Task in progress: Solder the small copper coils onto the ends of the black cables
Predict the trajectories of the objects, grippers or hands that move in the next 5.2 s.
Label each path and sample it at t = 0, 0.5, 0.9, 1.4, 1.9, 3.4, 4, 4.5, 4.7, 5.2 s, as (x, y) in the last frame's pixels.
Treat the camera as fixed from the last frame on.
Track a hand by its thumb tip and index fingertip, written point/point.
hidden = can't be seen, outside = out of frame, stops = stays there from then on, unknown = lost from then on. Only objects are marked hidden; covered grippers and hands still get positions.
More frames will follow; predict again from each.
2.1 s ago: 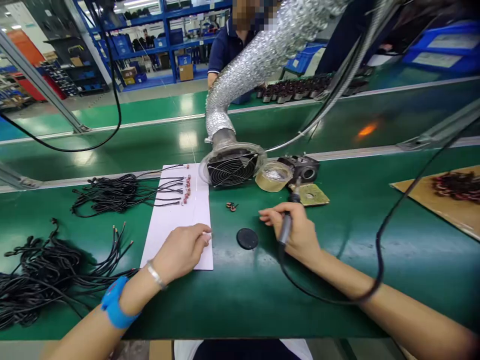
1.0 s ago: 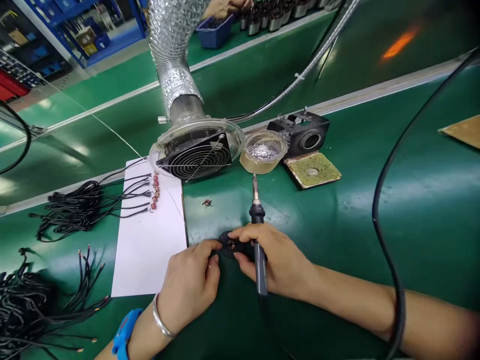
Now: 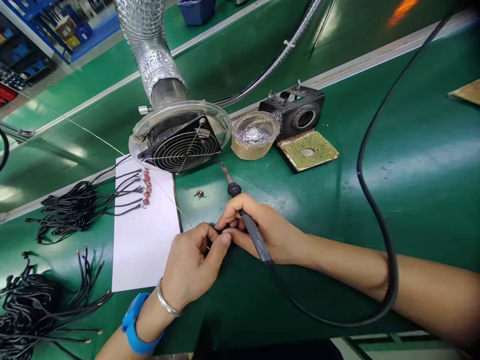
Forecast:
soldering iron: (251, 226) (242, 240) (254, 251) (252, 229) (257, 240) hidden hidden (242, 282) (224, 291) (253, 261)
black cable: hidden hidden hidden hidden hidden hidden (40, 340) (112, 312) (156, 310) outside
thin solder wire: (174, 203) (168, 208) (167, 206) (168, 208) (167, 210) (90, 222) outside (87, 243) (91, 192) (148, 217)
left hand: (224, 235)/(218, 249) (211, 236)/(210, 249) (222, 251)/(219, 256) (219, 247)/(221, 256) (222, 243)/(223, 250) (115, 302)/(130, 280) outside/(36, 345) (106, 329)/(113, 320) (156, 306)/(155, 306) (205, 259)/(212, 276)
right hand: (229, 233)/(225, 221) (236, 238)/(213, 240) (241, 250)/(223, 244) (237, 232)/(227, 230) (240, 238)/(225, 239) unknown

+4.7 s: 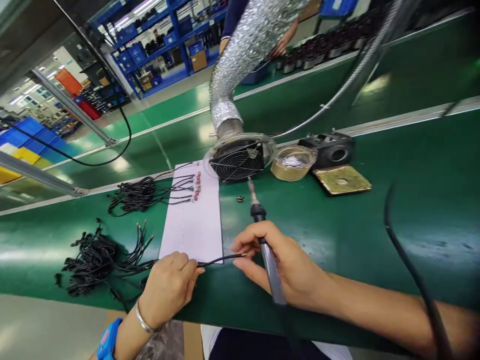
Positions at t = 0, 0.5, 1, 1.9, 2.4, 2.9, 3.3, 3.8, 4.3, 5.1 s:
soldering iron: (266, 250) (292, 235) (284, 232) (288, 236) (285, 245) (286, 238) (287, 246) (341, 238) (358, 242) (351, 243)
black cable: (204, 264) (166, 277) (176, 269) (170, 264) (162, 268) (164, 266) (168, 261) (165, 262) (168, 260) (169, 259)
thin solder wire: (171, 175) (211, 196) (214, 202) (211, 192) (211, 188) (210, 200) (210, 201) stops
left hand: (199, 268)/(194, 272) (250, 232)/(252, 251) (247, 241)/(250, 247) (251, 232)/(246, 247) (254, 245)/(246, 257) (251, 244)/(248, 253) (253, 237)/(250, 250) (250, 227)/(246, 235) stops
right hand: (240, 260)/(239, 242) (260, 236)/(265, 220) (257, 239)/(260, 222) (261, 239)/(262, 227) (260, 245)/(261, 241) (262, 238)/(258, 228) (265, 239)/(253, 238) (302, 227)/(288, 200) (306, 231)/(298, 228) (301, 233)/(294, 229)

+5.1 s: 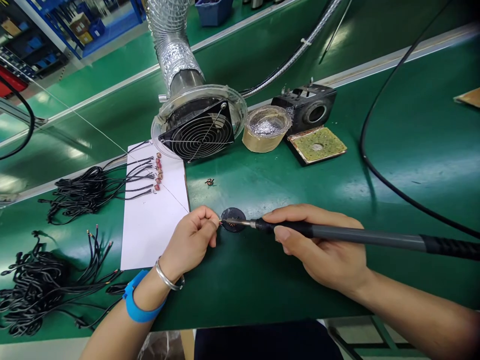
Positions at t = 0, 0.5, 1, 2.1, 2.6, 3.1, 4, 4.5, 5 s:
soldering iron: (330, 233) (338, 243) (341, 246) (254, 235) (353, 274) (360, 266) (374, 278) (358, 264) (254, 228)
black cable: (118, 289) (119, 287) (119, 286) (122, 285) (130, 286) (134, 287) stops
thin solder wire: (174, 196) (175, 197) (175, 196) (174, 205) stops
left hand: (217, 219)/(218, 229) (218, 217)/(218, 229) (218, 219)/(218, 231) (226, 224)/(222, 245) (228, 226)/(224, 240) (227, 227)/(225, 240) (227, 227)/(225, 239) stops
right hand: (274, 224)/(266, 221) (281, 231)/(269, 227) (288, 231)/(276, 219) (238, 230)/(221, 226) (295, 241)/(281, 220) (304, 250)/(291, 242) (312, 258)/(293, 245) (290, 234)/(278, 220) (237, 225)/(227, 226)

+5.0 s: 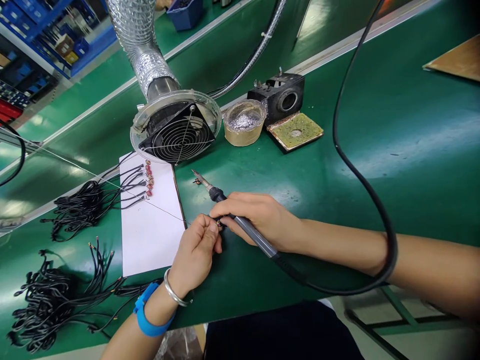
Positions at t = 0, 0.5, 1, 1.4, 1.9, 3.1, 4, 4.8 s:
soldering iron: (241, 222) (247, 231) (245, 226) (298, 228) (329, 222) (343, 219) (243, 214) (259, 216)
small copper coil: (219, 224) (220, 224) (221, 224) (222, 217) (223, 216) (222, 215) (221, 218) (241, 231)
black cable: (133, 290) (132, 291) (133, 294) (134, 291) (144, 284) (142, 284) (142, 287) (138, 290)
thin solder wire: (167, 211) (167, 203) (166, 211) (166, 207) (168, 209) (167, 207) (166, 211) (165, 191)
left hand: (216, 221)/(216, 236) (218, 224)/(220, 237) (221, 221)/(219, 235) (224, 212)/(219, 223) (224, 210)/(221, 221) (223, 212)/(222, 221) (221, 226)/(219, 233) (223, 239)/(227, 239)
right hand: (225, 221)/(216, 223) (228, 225)/(215, 226) (231, 224)/(217, 221) (258, 214)/(239, 202) (282, 217)/(269, 210) (293, 212)/(278, 204) (233, 220)/(224, 214) (241, 232)/(235, 220)

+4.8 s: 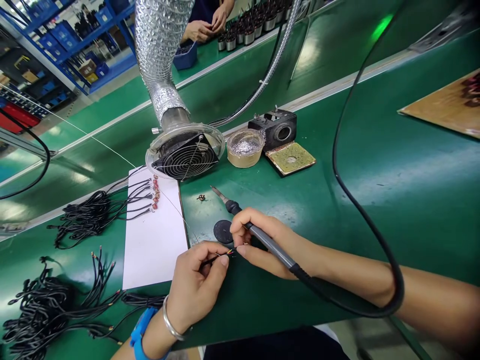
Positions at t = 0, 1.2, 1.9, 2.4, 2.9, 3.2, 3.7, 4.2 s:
soldering iron: (259, 234) (258, 244) (262, 247) (261, 243) (258, 240) (259, 238) (266, 243) (275, 249)
small copper coil: (241, 248) hidden hidden hidden (246, 254) (244, 250) (249, 254) (255, 252)
black cable: (143, 300) (144, 300) (145, 300) (146, 300) (145, 301) (144, 303) (143, 305) (136, 312)
thin solder wire: (173, 205) (178, 203) (179, 203) (178, 206) (175, 205) (174, 219) (175, 215) (123, 164)
left hand: (225, 255)/(228, 255) (229, 266)/(234, 263) (230, 272)/(237, 269) (230, 267)/(235, 265) (227, 262)/(230, 258) (226, 260)/(229, 258) (227, 261)/(232, 259) (235, 264)/(239, 261)
right hand: (242, 249)/(237, 236) (248, 263)/(229, 247) (248, 260)/(223, 244) (248, 254)/(223, 235) (246, 261)/(224, 237) (240, 258)/(226, 234) (246, 261)/(228, 234) (247, 254)/(237, 244)

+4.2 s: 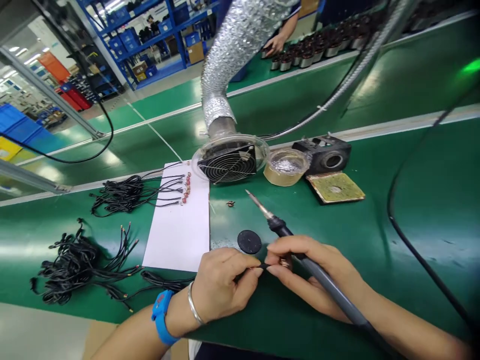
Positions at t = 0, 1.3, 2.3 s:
soldering iron: (309, 265) (186, 210) (187, 206)
black cable: (161, 281) (119, 198) (125, 199)
thin solder wire: (174, 152) (106, 171) (177, 150)
left hand: (259, 269)/(263, 268) (108, 199)/(115, 194) (169, 205)/(175, 208)
right hand: (274, 263)/(268, 250) (183, 209)/(174, 208) (185, 205)/(174, 199)

